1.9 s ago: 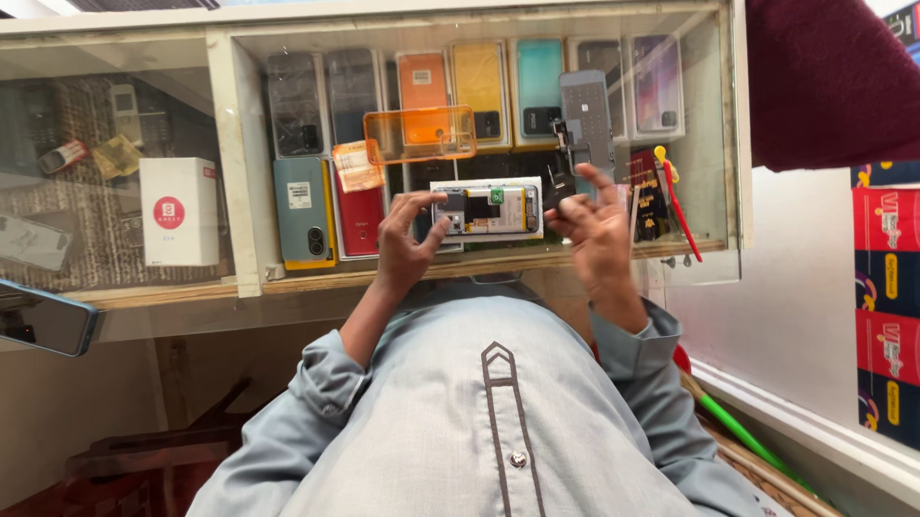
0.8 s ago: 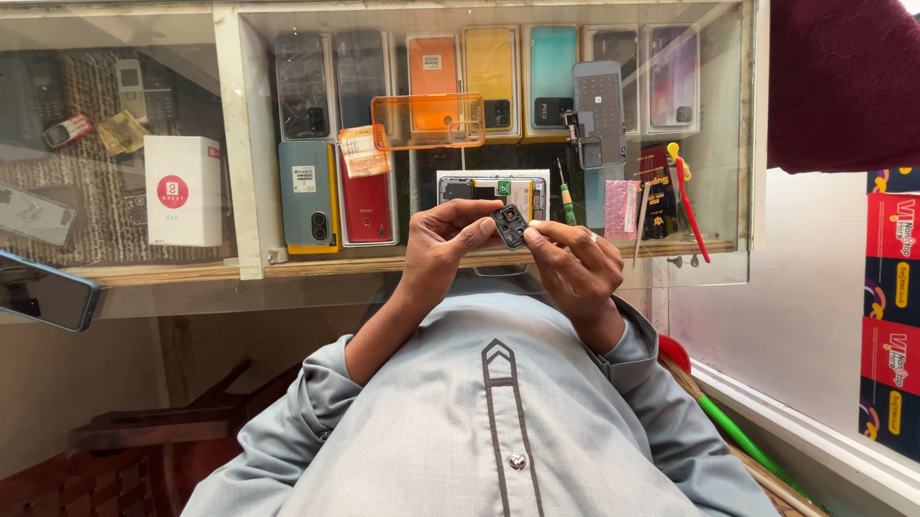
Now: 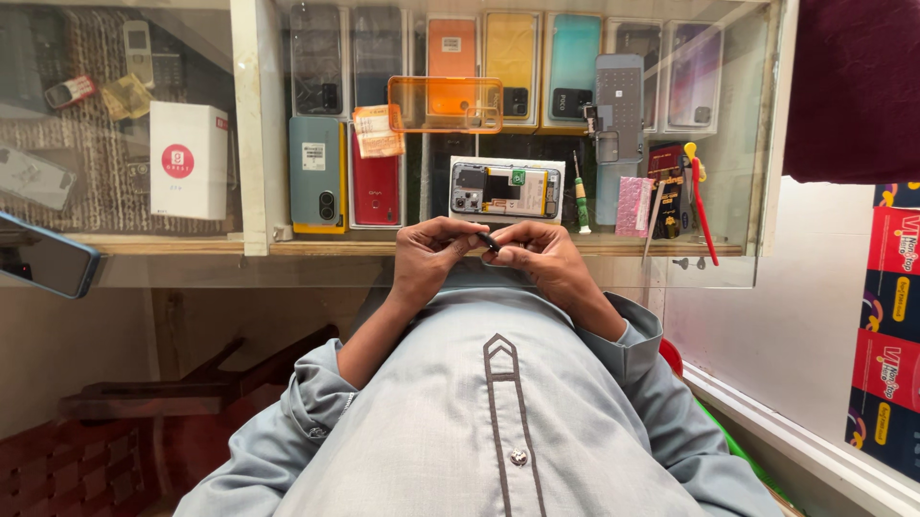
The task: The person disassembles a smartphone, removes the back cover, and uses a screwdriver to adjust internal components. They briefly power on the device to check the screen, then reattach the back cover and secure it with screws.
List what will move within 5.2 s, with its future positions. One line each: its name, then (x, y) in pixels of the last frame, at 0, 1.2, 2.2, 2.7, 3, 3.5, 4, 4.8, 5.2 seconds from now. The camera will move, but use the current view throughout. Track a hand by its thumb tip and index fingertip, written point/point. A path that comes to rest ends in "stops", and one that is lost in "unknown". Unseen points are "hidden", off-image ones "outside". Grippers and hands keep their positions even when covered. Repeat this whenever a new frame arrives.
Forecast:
small black camera lens cover: (487, 241) (469, 205) (467, 204) (466, 203) (466, 203) (466, 201) (467, 203) stops
left hand: (474, 238)/(480, 228) (456, 202)/(452, 194) (456, 206)/(451, 193) (455, 208)/(451, 194) (454, 208)/(451, 194) (459, 203)/(450, 196) stops
right hand: (502, 254)/(495, 243) (477, 221)/(472, 197) (473, 219)/(470, 199) (479, 218)/(468, 214) (476, 219)/(467, 212) (475, 212)/(475, 207) (473, 213)/(472, 195) (494, 202)/(518, 164) (483, 208)/(507, 170)

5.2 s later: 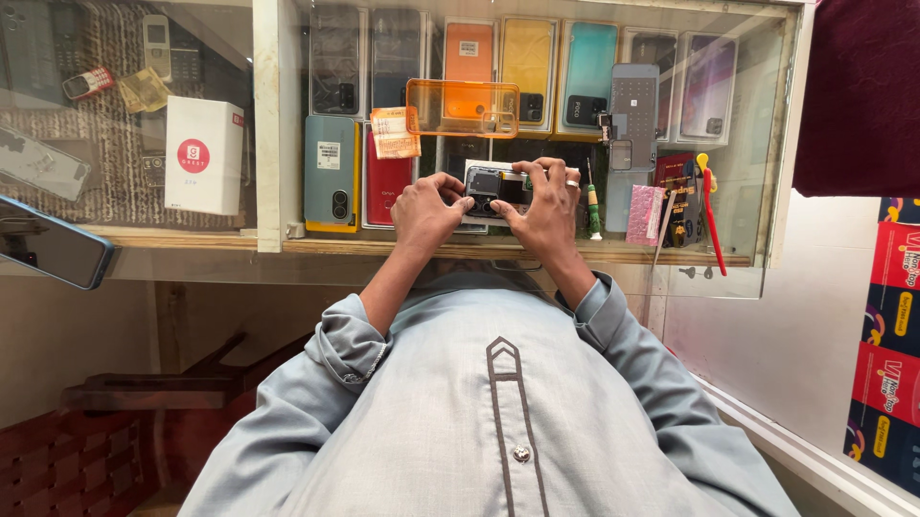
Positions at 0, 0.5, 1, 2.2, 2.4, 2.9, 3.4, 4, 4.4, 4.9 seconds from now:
gray phone back cover: (632, 118) (632, 118) (632, 118) (632, 118) (641, 117) (674, 107) (521, 165) (489, 170) (491, 177) (486, 186)
left hand: (471, 202)/(460, 194) (471, 201)/(459, 194) (468, 198)/(459, 192) (473, 188)/(460, 192) (462, 188)/(457, 186) (442, 191)/(445, 188) (540, 208)/(539, 216) (518, 207)/(517, 227) (519, 215)/(516, 236) (514, 224)/(512, 240)
right hand: (493, 208)/(518, 170) (483, 212)/(514, 172) (486, 193)/(511, 170) (621, 158)/(675, 130) (624, 157)/(670, 135) (658, 141)/(666, 143) (554, 197)/(536, 221) (537, 203)/(531, 220) (536, 211)/(532, 227) (528, 217)/(530, 217)

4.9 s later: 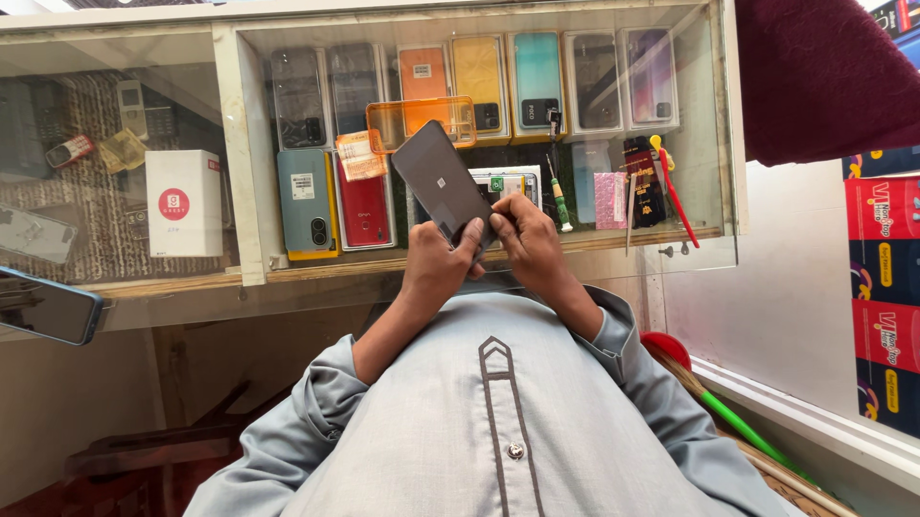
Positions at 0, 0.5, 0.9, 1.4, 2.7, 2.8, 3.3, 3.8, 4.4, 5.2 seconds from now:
right hand: (493, 215)/(496, 215) (496, 220)/(490, 225) (501, 213)/(499, 242) (490, 226)/(491, 247) (488, 212)/(481, 228) (487, 216)/(480, 231) (492, 222)/(476, 233) (493, 237)/(477, 239) (491, 240)/(475, 238) (498, 225)/(501, 232)

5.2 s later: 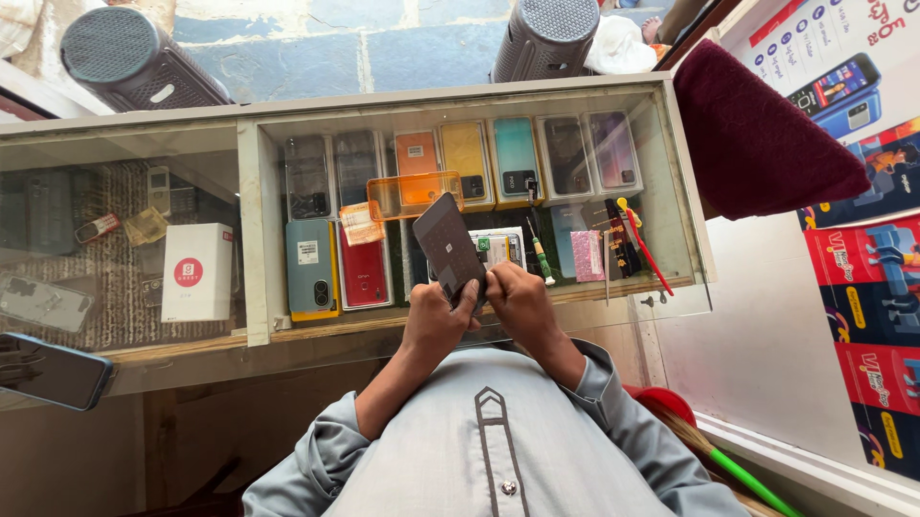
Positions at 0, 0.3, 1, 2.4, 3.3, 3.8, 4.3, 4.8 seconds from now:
right hand: (487, 277)/(491, 283) (508, 292)/(509, 286) (506, 335)/(505, 331) (492, 272)/(497, 294) (494, 275)/(496, 292) (496, 291)/(489, 301) (488, 279)/(485, 281) (483, 276)/(480, 284)

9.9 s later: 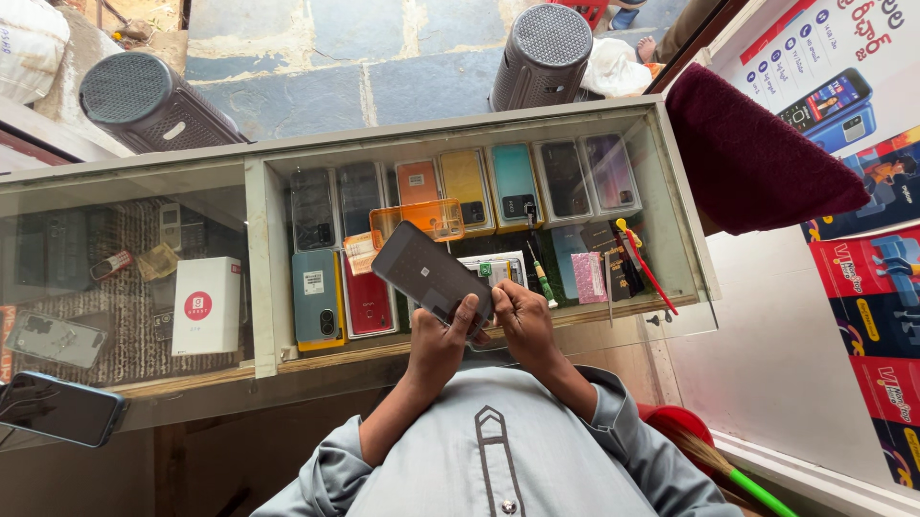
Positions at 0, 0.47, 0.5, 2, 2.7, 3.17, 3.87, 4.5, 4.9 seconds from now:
gray phone back cover: (433, 277) (434, 270) (433, 270) (439, 277) (461, 283) (452, 276) (451, 277) (454, 276) (458, 280)
left hand: (476, 298)/(485, 306) (465, 293)/(478, 303) (465, 292)/(478, 303) (485, 304)/(486, 309) (489, 315)/(486, 319) (485, 309)/(484, 318) (490, 312)/(491, 317) (489, 312)/(489, 315) (492, 320)/(492, 325)
right hand: (495, 288)/(496, 308) (486, 300)/(481, 311) (487, 301)/(481, 311) (493, 297)/(495, 304) (497, 307)/(500, 303) (514, 329)/(531, 330) (503, 305)/(498, 308) (500, 307)/(495, 310) (499, 299)/(498, 308)

